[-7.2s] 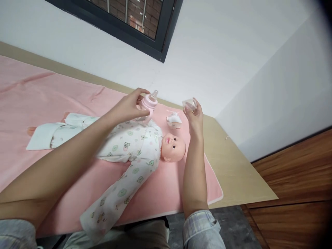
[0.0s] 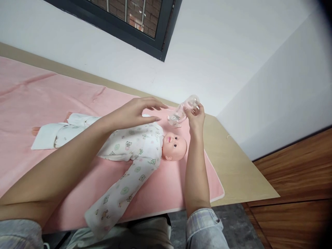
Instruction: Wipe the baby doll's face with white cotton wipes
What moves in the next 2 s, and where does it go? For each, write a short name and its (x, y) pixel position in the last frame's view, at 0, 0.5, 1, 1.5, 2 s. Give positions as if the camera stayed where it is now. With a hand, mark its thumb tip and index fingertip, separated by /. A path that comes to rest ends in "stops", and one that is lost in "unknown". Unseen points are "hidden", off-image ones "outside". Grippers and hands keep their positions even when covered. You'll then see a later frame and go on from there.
pink baby bottle: (180, 114) (158, 108) (146, 103) (148, 107) (124, 100)
clear plastic bottle cap: (193, 102) (164, 98) (160, 92) (163, 105) (194, 117)
left hand: (162, 119)/(169, 110) (158, 117)/(159, 95) (145, 110)/(151, 96) (148, 113)/(153, 102) (127, 103)/(125, 89)
right hand: (185, 107)/(194, 100) (154, 107)/(166, 94) (174, 102)/(184, 91) (158, 108)/(165, 96) (193, 118)/(197, 113)

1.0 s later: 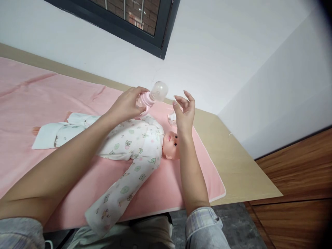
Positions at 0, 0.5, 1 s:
pink baby bottle: (145, 102) (147, 106) (123, 99)
clear plastic bottle cap: (160, 91) (162, 103) (195, 116)
left hand: (145, 108)/(150, 94) (147, 112)/(153, 100) (127, 102)/(125, 88)
right hand: (174, 100)/(184, 89) (157, 106)/(165, 95) (193, 117)/(198, 112)

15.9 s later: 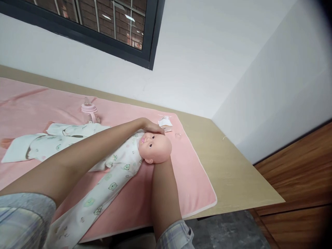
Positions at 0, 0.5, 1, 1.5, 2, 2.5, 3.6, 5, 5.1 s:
baby doll in white pajamas: hidden (116, 155) (119, 150) (119, 150) (118, 148) (118, 152) (116, 154) (116, 157) (116, 157)
white cotton wipe: (165, 122) (165, 122) (165, 122) (159, 121) (151, 123) (143, 135) (146, 139) (148, 135) (148, 135)

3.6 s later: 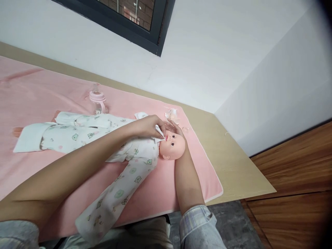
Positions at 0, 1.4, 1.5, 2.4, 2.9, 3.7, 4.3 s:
left hand: (163, 138)/(164, 138) (162, 132)/(165, 132) (162, 133)/(166, 132) (165, 131)/(167, 128) (166, 136)/(170, 136) (166, 132)/(164, 133) (163, 138)/(168, 139)

